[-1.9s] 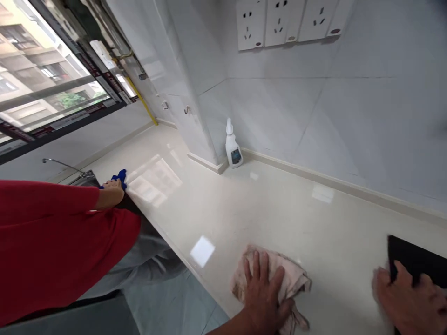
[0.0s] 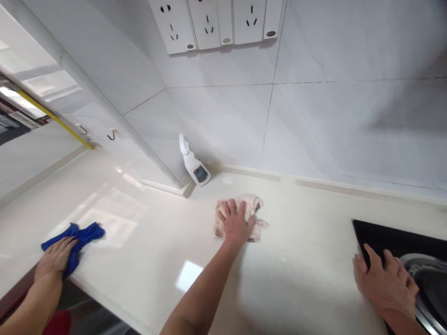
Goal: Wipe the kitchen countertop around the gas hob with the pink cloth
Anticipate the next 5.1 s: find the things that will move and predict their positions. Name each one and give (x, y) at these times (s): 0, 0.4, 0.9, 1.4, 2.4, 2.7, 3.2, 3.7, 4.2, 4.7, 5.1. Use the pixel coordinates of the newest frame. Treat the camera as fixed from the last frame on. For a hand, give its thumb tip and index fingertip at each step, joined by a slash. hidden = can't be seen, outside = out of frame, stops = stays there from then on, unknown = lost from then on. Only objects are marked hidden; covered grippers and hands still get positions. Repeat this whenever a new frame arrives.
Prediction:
pink cloth: (239, 219) (246, 290) (215, 226) (251, 195) (227, 302) (198, 297) (218, 213) (249, 206) (268, 276) (235, 237) (264, 255)
left hand: (253, 218)/(243, 204) (259, 307)/(255, 275) (227, 222)/(219, 209) (266, 194)/(256, 182) (242, 327)/(238, 294) (206, 294)/(203, 270) (230, 208)/(220, 197) (263, 205)/(252, 192) (283, 291)/(278, 260) (249, 236)/(236, 220) (259, 275)/(257, 253)

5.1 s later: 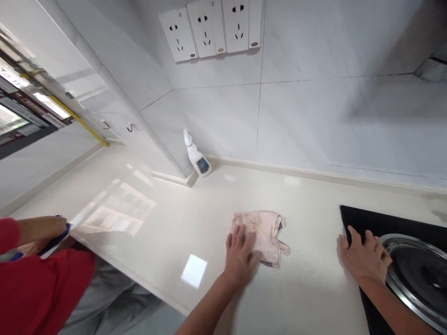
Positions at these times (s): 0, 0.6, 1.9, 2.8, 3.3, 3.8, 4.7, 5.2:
pink cloth: (258, 237) (255, 237) (243, 261) (309, 202) (317, 257) (283, 255) (225, 253) (280, 256)
left hand: (252, 252)/(251, 234) (194, 264)/(190, 250) (194, 266)/(190, 252) stops
right hand: (345, 237)/(351, 230) (344, 238)/(348, 229) (240, 268)/(235, 253) (308, 201)/(309, 196) (310, 263)/(314, 254) unknown

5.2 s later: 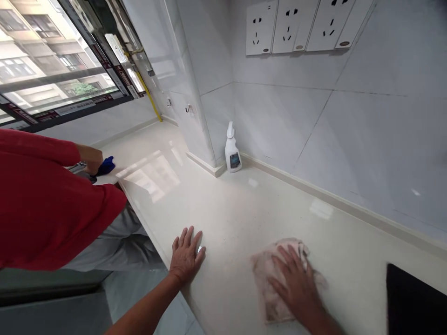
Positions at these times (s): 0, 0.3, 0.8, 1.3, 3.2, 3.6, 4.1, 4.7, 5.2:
pink cloth: (285, 279) (336, 244) (345, 255) (291, 259) (338, 315) (258, 289) (286, 301) (323, 319) (315, 310)
right hand: (272, 278)/(272, 259) (325, 235)/(329, 229) (331, 244)/(342, 238) (274, 254)/(285, 242) (317, 323)/(324, 295) (244, 290)/(250, 265) unknown

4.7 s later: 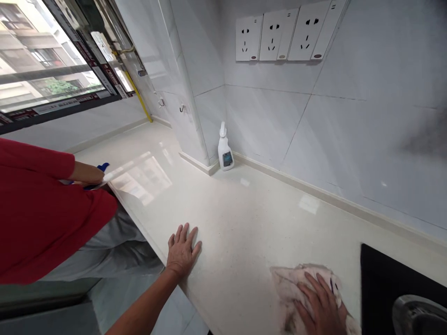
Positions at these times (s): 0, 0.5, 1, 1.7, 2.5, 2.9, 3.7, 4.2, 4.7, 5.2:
pink cloth: (311, 298) (303, 290) (239, 286) (264, 218) (323, 279) (291, 232) (224, 244) (259, 278) (254, 261) (250, 247)
right hand: (297, 303)/(296, 289) (285, 288)/(288, 271) (228, 291)/(224, 271) (254, 218)/(255, 209) (310, 280)/(313, 259) (281, 225)/(288, 219) (216, 249)/(214, 234) (250, 283)/(246, 264) unknown

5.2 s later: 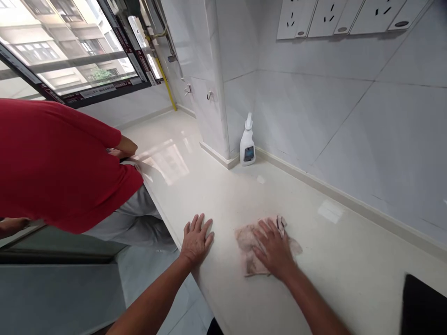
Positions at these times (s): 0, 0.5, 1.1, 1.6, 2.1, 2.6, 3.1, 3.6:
pink cloth: (264, 248) (341, 257) (331, 280) (235, 261) (296, 302) (368, 252) (299, 260) (282, 305)
right hand: (256, 246)/(253, 231) (328, 251)/(333, 240) (307, 266)/(316, 253) (235, 267)/(238, 251) (287, 315)/(280, 290) (357, 242)/(361, 236) (287, 257)/(293, 245) (272, 323)/(268, 297)

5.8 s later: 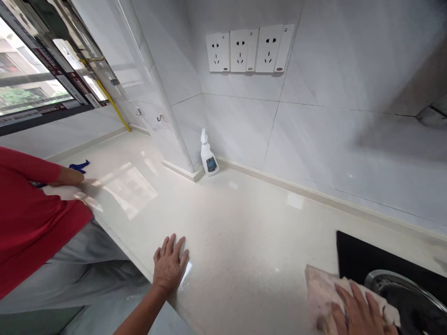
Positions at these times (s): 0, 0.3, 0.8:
pink cloth: (346, 302) (333, 259) (330, 233)
right hand: (332, 299)/(334, 280) (323, 253)/(325, 243) (321, 225)/(325, 218)

